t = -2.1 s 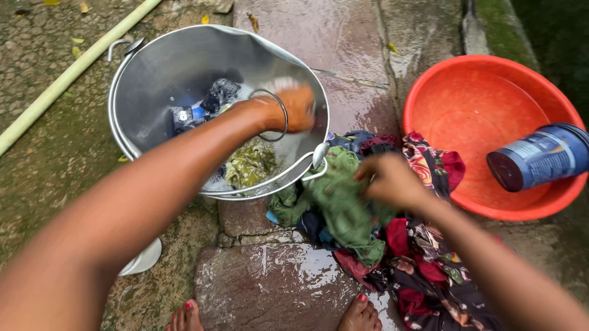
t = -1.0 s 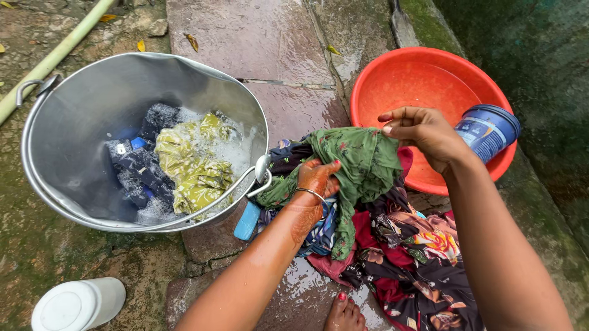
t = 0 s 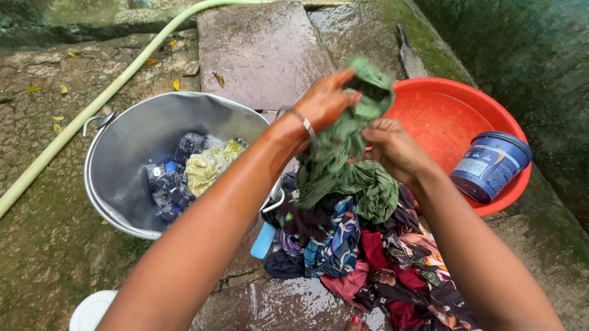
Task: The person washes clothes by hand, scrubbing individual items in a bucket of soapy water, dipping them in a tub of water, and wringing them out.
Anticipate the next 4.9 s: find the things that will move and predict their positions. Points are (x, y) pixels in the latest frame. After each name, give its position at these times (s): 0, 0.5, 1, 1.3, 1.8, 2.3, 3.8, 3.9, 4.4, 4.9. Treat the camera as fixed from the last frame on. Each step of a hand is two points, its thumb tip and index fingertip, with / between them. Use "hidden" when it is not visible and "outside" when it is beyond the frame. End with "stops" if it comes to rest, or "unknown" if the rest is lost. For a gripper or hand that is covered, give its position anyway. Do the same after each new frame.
green patterned garment: (345, 147) (362, 162) (346, 168) (345, 163) (376, 140) (359, 139) (316, 105) (312, 101) (337, 82) (364, 105)
left hand: (361, 93)/(361, 76) (346, 131)/(331, 116) (347, 137)/(344, 114) (334, 135)/(315, 136) (319, 118)/(312, 117) (316, 69)/(330, 54) (282, 50)/(278, 48) (291, 37)/(282, 38) outside (340, 123)/(332, 48)
right hand: (364, 133)/(364, 139) (404, 93)/(393, 102) (381, 178)/(378, 162) (389, 139)/(389, 126) (470, 110)/(475, 91) (429, 109)/(427, 98) (387, 57)/(410, 6) (354, 93)/(396, 10) (346, 107)/(337, 106) (382, 23)/outside

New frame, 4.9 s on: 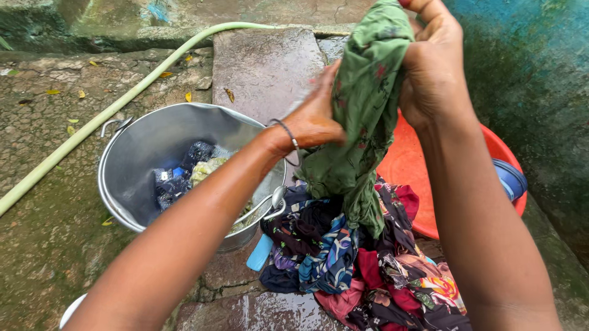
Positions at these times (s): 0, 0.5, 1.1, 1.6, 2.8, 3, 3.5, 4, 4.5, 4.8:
green patterned garment: (364, 120) (346, 78) (366, 70) (374, 116) (270, 89) (186, 97) (217, 184) (229, 177) (237, 182) (237, 185)
left hand: (341, 136)/(337, 69) (314, 68)/(324, 68) (308, 60)/(316, 50) (351, 132)/(357, 117) (244, 38)/(246, 8) (151, 82)/(163, 43) (215, 215)/(248, 204) (239, 222)/(263, 208) (260, 208)/(260, 205) (221, 209)/(245, 164)
right hand: (378, 46)/outside (367, 96)/(372, 53) (419, 87)/(399, 83) (415, 39)/(383, 50) (300, 99)/(298, 65) (213, 110)/(221, 57) (293, 182)/(308, 151) (270, 156)/(264, 142) (268, 144)/(255, 127) (269, 145)/(256, 131)

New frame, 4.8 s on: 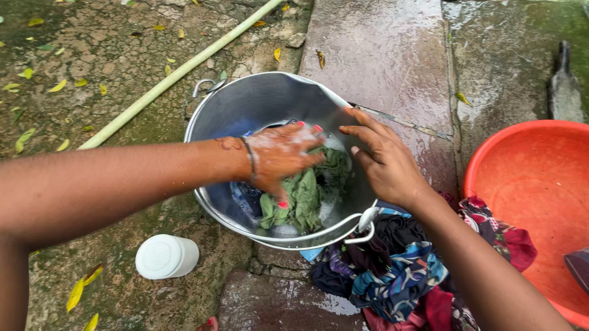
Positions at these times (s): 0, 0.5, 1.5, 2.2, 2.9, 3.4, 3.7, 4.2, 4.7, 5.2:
green patterned garment: (306, 191) (332, 191) (330, 172) hidden hidden hidden hidden hidden hidden hidden
dark sock with green motifs: (370, 256) (370, 256) (370, 256) (370, 256) (370, 256) (497, 175) (476, 206) (448, 219) (429, 180) (444, 144)
left hand: (281, 205)/(317, 161) (313, 202)/(331, 171) (269, 208)/(314, 153) (270, 198)/(284, 175) (341, 171)/(346, 165) (447, 229)/(450, 203) (411, 190)/(423, 200) (400, 163)/(450, 195) (442, 164)/(450, 153) (481, 117)/(464, 144)
right hand: (354, 153)/(344, 132) (354, 147)/(345, 127) (357, 145)/(345, 127) (377, 131)/(367, 121) (388, 232)/(388, 225) outside/(579, 132) outside/(581, 145) (506, 189)/(504, 182) (536, 169)/(527, 148) (551, 167)/(538, 154)

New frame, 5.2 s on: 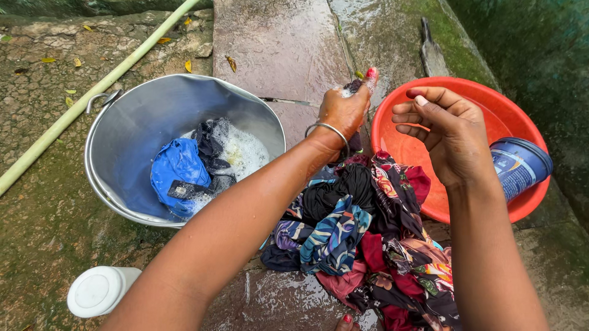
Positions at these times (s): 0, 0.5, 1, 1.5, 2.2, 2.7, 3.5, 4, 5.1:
dark sock with green motifs: (353, 106) (351, 104) (259, 178) stops
maroon garment: (354, 163) (354, 163) (354, 163) (346, 152) (336, 140) (339, 118) (331, 139) (369, 139) (517, 74)
left hand: (374, 77)/(370, 104) (373, 68)/(366, 97) (292, 119)/(287, 114) (296, 123)/(301, 121) (308, 125)/(311, 115) (335, 137)/(332, 132) (317, 106)/(310, 103) (317, 139)/(332, 133) (443, 46)/(453, 32)
right hand: (424, 101)/(414, 94) (404, 111)/(396, 105) (385, 115)/(380, 110) (343, 164)/(344, 156) (367, 144)/(362, 132) (395, 86)/(406, 67) (406, 147)/(409, 124) (448, 91)/(446, 81) (508, 129)/(572, 83)

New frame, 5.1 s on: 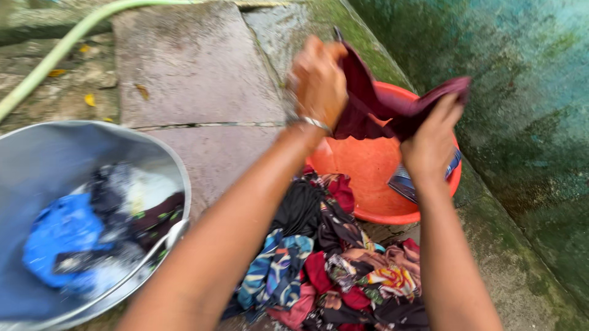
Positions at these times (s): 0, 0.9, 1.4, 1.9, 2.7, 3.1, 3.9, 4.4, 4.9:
maroon garment: (382, 110) (361, 175) (367, 159) (361, 178) (397, 143) (376, 155) (310, 179) (319, 204) (275, 183)
left hand: (334, 70)/(341, 55) (335, 122)/(335, 119) (348, 142)/(358, 122) (332, 158)/(331, 159) (406, 135)/(409, 125) (364, 182)/(355, 118) (304, 160)/(288, 147) (290, 234)/(328, 218) (271, 197)/(278, 178)
right hand: (414, 137)/(454, 91) (401, 181)/(406, 169) (395, 183)/(396, 151) (389, 209)/(391, 184) (372, 178)/(384, 153) (386, 152)/(390, 134) (289, 199)/(292, 171) (308, 219)/(296, 202) (256, 221)/(253, 203)

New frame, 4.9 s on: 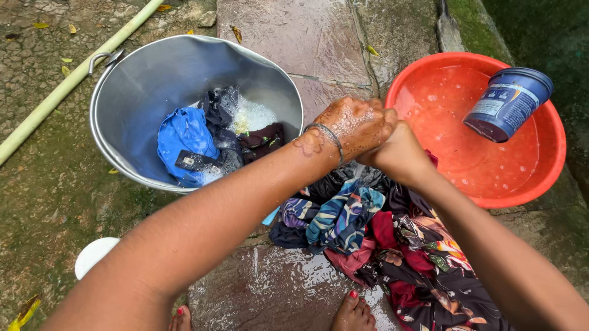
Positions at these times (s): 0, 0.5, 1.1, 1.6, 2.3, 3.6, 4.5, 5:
maroon garment: (369, 126) (329, 94) (246, 105) stops
black satin garment: (331, 184) (331, 184) (436, 139) (375, 170) (381, 185) (427, 180) (449, 139) (407, 147)
left hand: (370, 136)/(382, 118) (294, 114)/(295, 77) (390, 160)/(387, 127) (359, 166)/(364, 169) (332, 208)/(331, 203) (348, 203)/(346, 202) (389, 103)/(401, 70) (412, 129)/(411, 113)
right hand: (355, 152)/(355, 135) (318, 152)/(339, 126) (488, 93)/(478, 95) (410, 146)/(412, 133) (438, 192)/(453, 193) (499, 153)/(496, 150) (503, 110)/(497, 109) (427, 133)/(438, 97)

